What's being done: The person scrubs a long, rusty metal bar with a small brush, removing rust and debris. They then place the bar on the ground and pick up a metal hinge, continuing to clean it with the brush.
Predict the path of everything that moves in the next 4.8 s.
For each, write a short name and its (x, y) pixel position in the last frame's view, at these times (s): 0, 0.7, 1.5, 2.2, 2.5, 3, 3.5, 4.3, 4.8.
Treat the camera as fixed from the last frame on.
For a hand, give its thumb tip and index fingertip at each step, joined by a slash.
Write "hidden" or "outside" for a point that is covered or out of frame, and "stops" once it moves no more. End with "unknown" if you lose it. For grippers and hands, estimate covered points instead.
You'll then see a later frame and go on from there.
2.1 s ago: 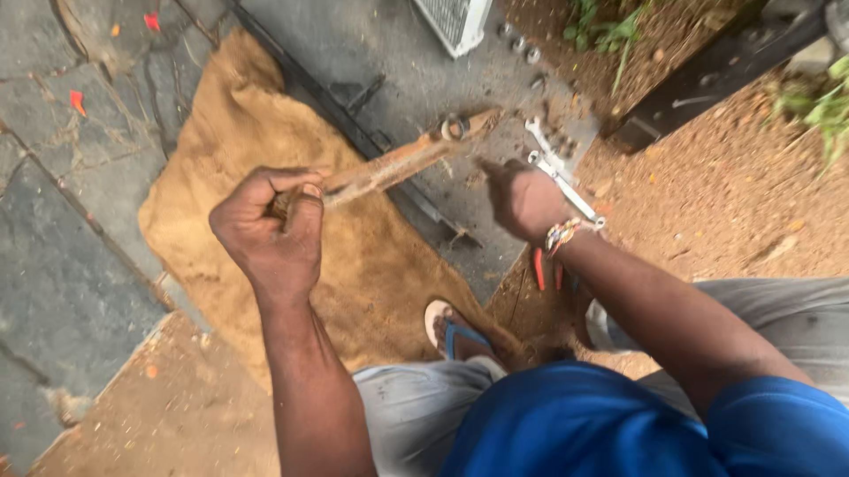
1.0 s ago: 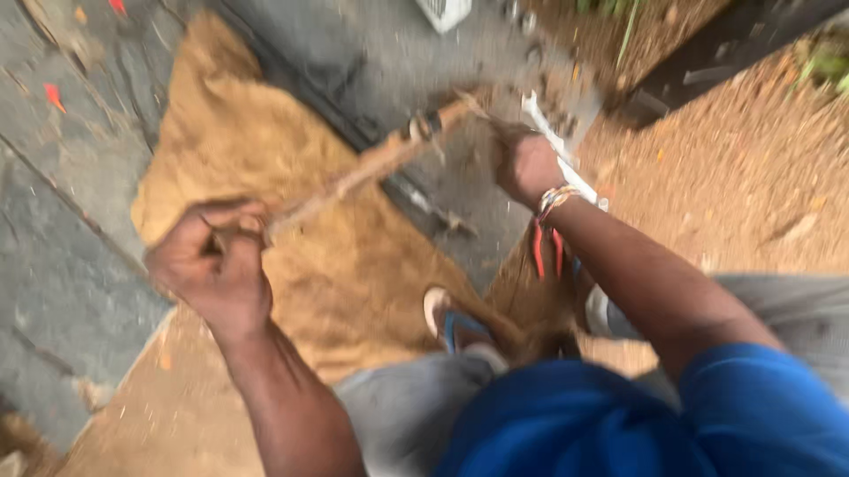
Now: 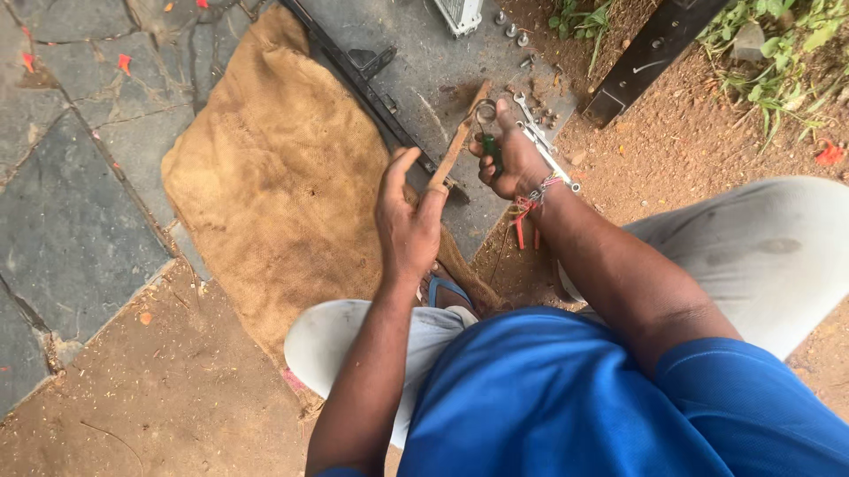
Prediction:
rusty metal bar with ring bracket: (456, 143) (441, 134) (458, 150) (435, 150) (414, 138) (398, 99) (405, 94) (403, 106) (409, 114)
small green-handled scraper knife: (488, 142) (550, 84) (556, 42) (529, 64) (489, 99) (414, 136) (417, 144) (411, 152) (412, 153)
left hand: (437, 186)/(412, 152) (477, 186)/(475, 172) (489, 214)/(463, 207) (405, 160)/(398, 123) (357, 102)/(355, 101) (337, 57)/(343, 77) (338, 41)/(347, 67) (336, 71)/(340, 72) (326, 43)/(352, 78)
right hand: (505, 102)/(478, 140) (555, 44)/(558, 61) (541, 47)/(541, 56) (525, 76)/(518, 69) (498, 110)/(485, 95) (445, 160)/(426, 132) (448, 178)/(433, 159) (438, 177)/(423, 148) (425, 160)/(412, 145)

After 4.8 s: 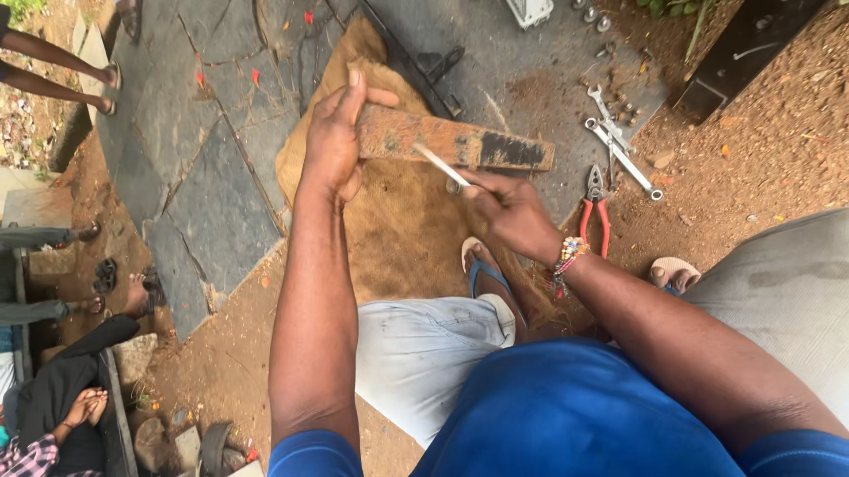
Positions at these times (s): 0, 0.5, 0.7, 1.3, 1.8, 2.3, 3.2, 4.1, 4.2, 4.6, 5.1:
rusty metal bar with ring bracket: (448, 142) (470, 134) (471, 130) (460, 143) (475, 120) (477, 141) (453, 136) (452, 154) (441, 128) (448, 155) (441, 155)
small green-handled scraper knife: (456, 178) (485, 169) (495, 165) (488, 172) (476, 150) (477, 168) (452, 160) (461, 171) (437, 143) (457, 176) (471, 163)
left hand: (355, 68)/(390, 99) (419, 54)/(442, 87) (403, 49)/(431, 84) (406, 54)/(433, 86) (427, 44)/(449, 81) (430, 52)/(450, 92) (409, 54)/(436, 87) (406, 72)/(430, 106) (409, 74)/(434, 111) (405, 70)/(431, 108) (398, 79)/(426, 109)
right hand: (469, 189)/(460, 167) (487, 180)/(485, 187) (503, 180)/(497, 195) (488, 177)/(494, 200) (493, 178)/(490, 184) (483, 172)/(493, 191) (473, 171)/(483, 194) (479, 175)/(479, 189) (476, 181)/(472, 191) (469, 177)/(478, 200) (480, 163)/(485, 189)

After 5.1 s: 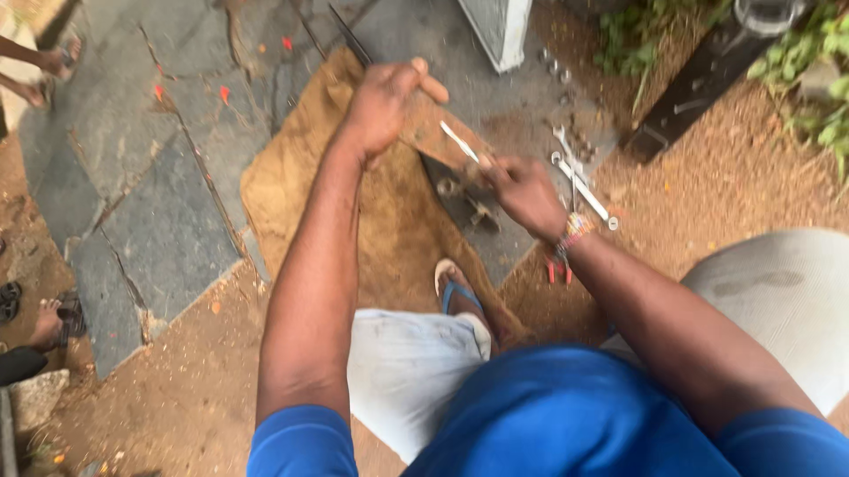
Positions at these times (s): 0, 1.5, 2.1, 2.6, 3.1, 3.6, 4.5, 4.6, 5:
rusty metal bar with ring bracket: (448, 139) (470, 127) (466, 123) (463, 119) (457, 119) (455, 115) (448, 127) stops
small green-handled scraper knife: (471, 152) (519, 165) (490, 177) (493, 166) (506, 159) (504, 160) (506, 168) (485, 171) (504, 168)
left hand: (419, 64)/(437, 97) (419, 138)/(412, 125) (423, 128)/(418, 112) (415, 133)/(411, 117) (407, 132)/(404, 119) (404, 125)/(398, 113) (388, 128)/(383, 117) stops
right hand: (481, 152)/(481, 178) (508, 172)/(510, 185) (508, 177)/(512, 188) (505, 172)/(508, 181) (501, 164)/(504, 178) (505, 171)/(510, 182) (512, 185)/(510, 182) (513, 193)/(516, 198) (511, 206)/(510, 200)

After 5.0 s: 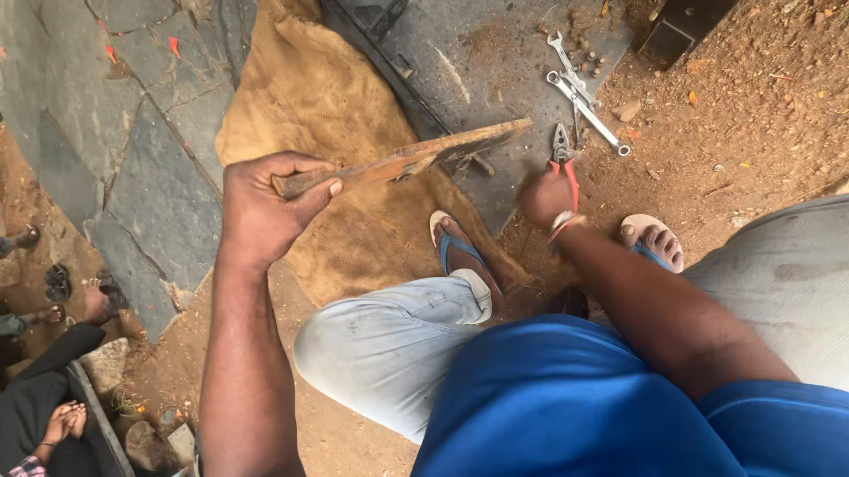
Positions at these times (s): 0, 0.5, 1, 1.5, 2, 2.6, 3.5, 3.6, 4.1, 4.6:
rusty metal bar with ring bracket: (409, 158) (410, 154) (411, 156) (402, 159) (402, 160) (399, 169) (394, 165) (395, 168) (397, 161) (401, 161)
small green-handled scraper knife: (498, 148) (527, 139) (512, 145) (510, 143) (541, 133) (546, 140) (427, 160) (475, 147) (419, 162) (458, 145)
left hand: (336, 188)/(328, 173) (330, 184)/(321, 170) (333, 187)/(321, 171) (328, 186)/(320, 172) (323, 194)/(314, 179) (321, 202)/(312, 187) (328, 189)/(319, 178) (331, 193)/(322, 181) (339, 187)/(326, 173) (331, 188)/(317, 173)
right hand: (514, 186)/(513, 175) (522, 165)/(520, 151) (523, 172)/(517, 154) (526, 162)/(516, 139) (544, 151)/(537, 147) (542, 146)/(542, 145) (465, 185)/(455, 163) (468, 176)/(465, 153) (473, 196)/(463, 180) (482, 189)/(479, 170)

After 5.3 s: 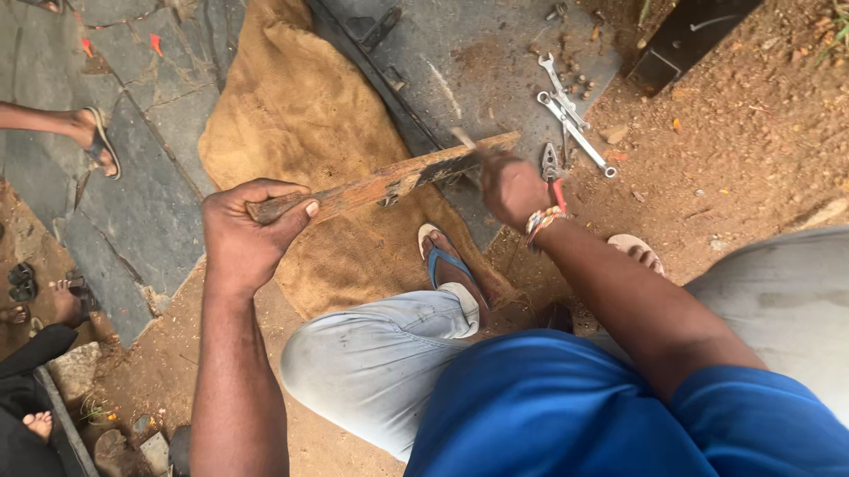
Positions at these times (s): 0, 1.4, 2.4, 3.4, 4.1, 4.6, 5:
rusty metal bar with ring bracket: (389, 180) (395, 183) (374, 176) (364, 161) (369, 158) (363, 146) (368, 149)
small green-handled scraper knife: (471, 146) (445, 173) (531, 146) (426, 170) (595, 136) (482, 169) (481, 171)
left hand: (311, 204)/(303, 192) (321, 214)/(315, 202) (291, 191)/(278, 184) (225, 177)/(218, 139) (226, 129)/(218, 148) (205, 155)/(207, 170) (210, 157)/(215, 168)
right hand: (489, 181)/(481, 170) (478, 198)/(465, 173) (533, 159)/(526, 148) (446, 208)/(448, 200) (581, 146)/(589, 137) (490, 187)/(492, 154) (495, 182)/(505, 150)

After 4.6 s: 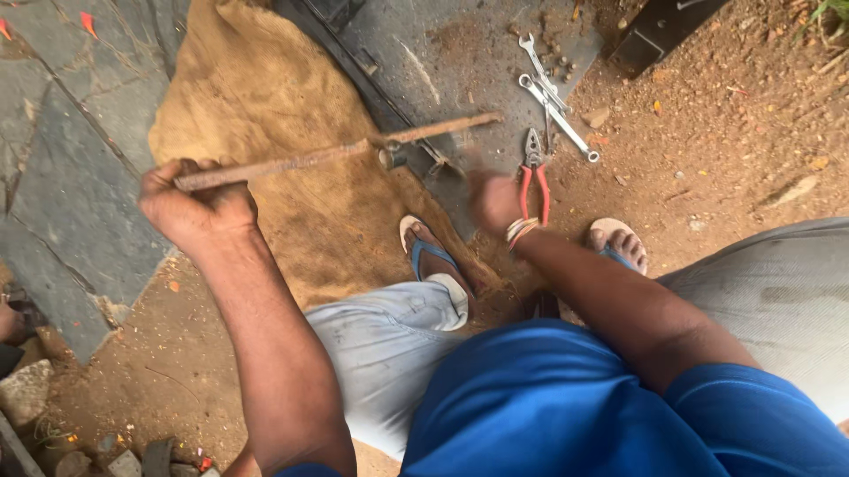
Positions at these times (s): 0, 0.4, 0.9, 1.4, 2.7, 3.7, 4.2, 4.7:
small green-handled scraper knife: (467, 170) (466, 171) (465, 172) (477, 160) (460, 170) (440, 164) (460, 147) (438, 158)
left hand: (169, 169)/(173, 185) (174, 170)/(180, 181) (176, 178)/(183, 190) (176, 170)/(181, 187) (176, 172)/(180, 183) (175, 170)/(180, 180) (148, 158)/(162, 164) (187, 137)/(207, 161)
right hand: (476, 187)/(477, 154) (480, 182)/(488, 148) (465, 186)/(470, 193) (474, 173)/(479, 152) (474, 178)/(474, 179) (452, 197)/(453, 193) (463, 184)/(459, 175) (451, 179)/(453, 155)

